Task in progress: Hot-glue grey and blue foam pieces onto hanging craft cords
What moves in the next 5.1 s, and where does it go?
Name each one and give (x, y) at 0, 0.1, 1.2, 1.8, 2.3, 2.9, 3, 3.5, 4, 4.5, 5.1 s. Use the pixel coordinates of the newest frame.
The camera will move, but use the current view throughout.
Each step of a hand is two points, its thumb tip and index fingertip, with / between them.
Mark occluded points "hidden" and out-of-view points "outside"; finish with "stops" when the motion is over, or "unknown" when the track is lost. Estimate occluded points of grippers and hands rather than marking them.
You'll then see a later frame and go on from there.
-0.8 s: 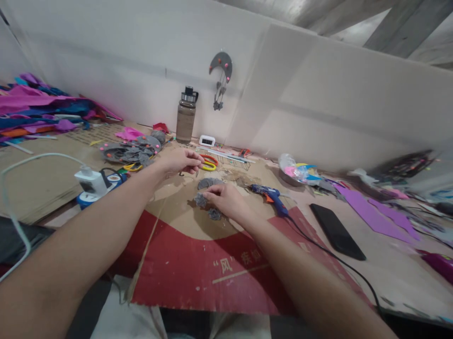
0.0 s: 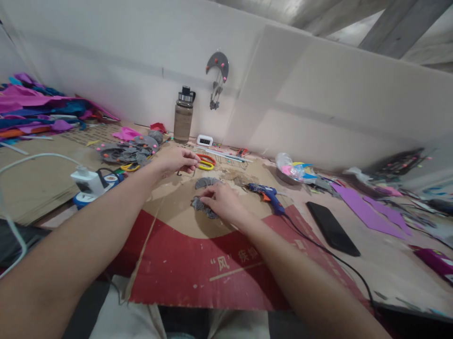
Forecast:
blue hot glue gun: (266, 194) (266, 194) (266, 194) (266, 194) (266, 194) (266, 194) (266, 194) (264, 190) (283, 174) (233, 184) (230, 192)
short grey cord: (194, 171) (194, 172) (203, 176) (205, 182) hidden hidden hidden hidden hidden hidden (199, 197)
left hand: (198, 163)/(199, 161) (198, 162)/(199, 162) (206, 168)/(207, 166) (207, 169)/(208, 166) (211, 168)/(212, 167) (209, 166)/(205, 168) (209, 164)/(205, 166) (210, 166)/(208, 170) (207, 170)/(206, 170) (205, 177)/(201, 179) (196, 199)/(194, 197)
right hand: (203, 198)/(202, 201) (206, 195)/(205, 196) (198, 211)/(198, 200) (212, 183)/(212, 178) unknown

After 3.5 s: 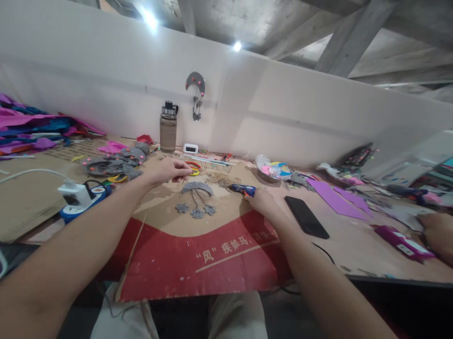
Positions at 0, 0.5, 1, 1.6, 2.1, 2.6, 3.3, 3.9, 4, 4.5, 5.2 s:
blue hot glue gun: (246, 190) (259, 174) (213, 186) (213, 194) stops
left hand: (193, 172)/(191, 176) (191, 176)/(190, 176) (190, 182)/(187, 184) (183, 203)/(181, 202) (183, 205)/(180, 204) (183, 207)/(180, 204) (182, 200)/(180, 199) (178, 203)/(177, 204) (178, 203)/(177, 204) (179, 203)/(178, 205) (184, 208)/(184, 205)
right hand: (247, 197)/(250, 197) (252, 188)/(250, 186) (216, 198)/(218, 200) (215, 203)/(217, 205) (213, 203)/(216, 206) (214, 202)/(219, 205) (219, 200)/(221, 204) (217, 202)/(219, 203) (216, 202)/(218, 202) (215, 203)/(217, 203) (217, 204)/(220, 206)

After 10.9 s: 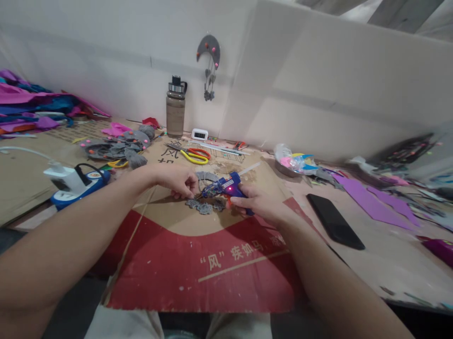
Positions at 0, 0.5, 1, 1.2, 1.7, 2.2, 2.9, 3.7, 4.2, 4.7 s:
blue hot glue gun: (226, 186) (229, 187) (233, 187) (243, 175) (253, 165) (251, 167) (245, 171) (231, 174) (230, 172) (230, 164)
left hand: (192, 198)/(190, 198) (184, 193)/(192, 190) (190, 203)/(195, 198) (189, 202)/(193, 197) (182, 196)/(183, 194) (173, 176)/(166, 178) (182, 177)/(178, 180) (189, 182)/(183, 185) (190, 181)/(181, 184) (191, 176)/(181, 181)
right hand: (230, 199)/(233, 201) (234, 200)/(235, 201) (238, 200)/(241, 201) (246, 188)/(247, 188) (250, 174)/(253, 173) (248, 176)/(252, 175) (242, 178)/(243, 179) (229, 184)/(229, 184) (227, 182)/(226, 177) (226, 174)/(228, 174)

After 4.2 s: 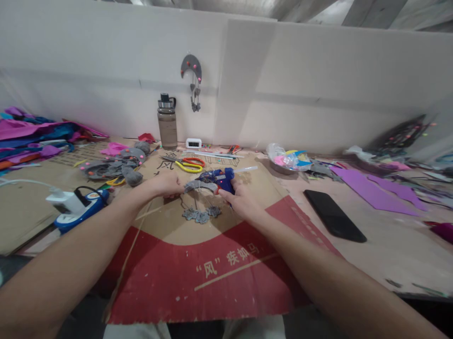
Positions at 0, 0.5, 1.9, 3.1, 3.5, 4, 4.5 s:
left hand: (185, 192)/(177, 195) (186, 187)/(176, 193) (184, 185)/(181, 189) (181, 185)/(177, 189) (189, 188)/(189, 192) (194, 192)/(193, 196) (185, 183)/(182, 188)
right hand: (219, 189)/(219, 185) (218, 182)/(220, 182) (215, 188)/(213, 185) (214, 182)/(211, 182) (216, 181)/(214, 179) stops

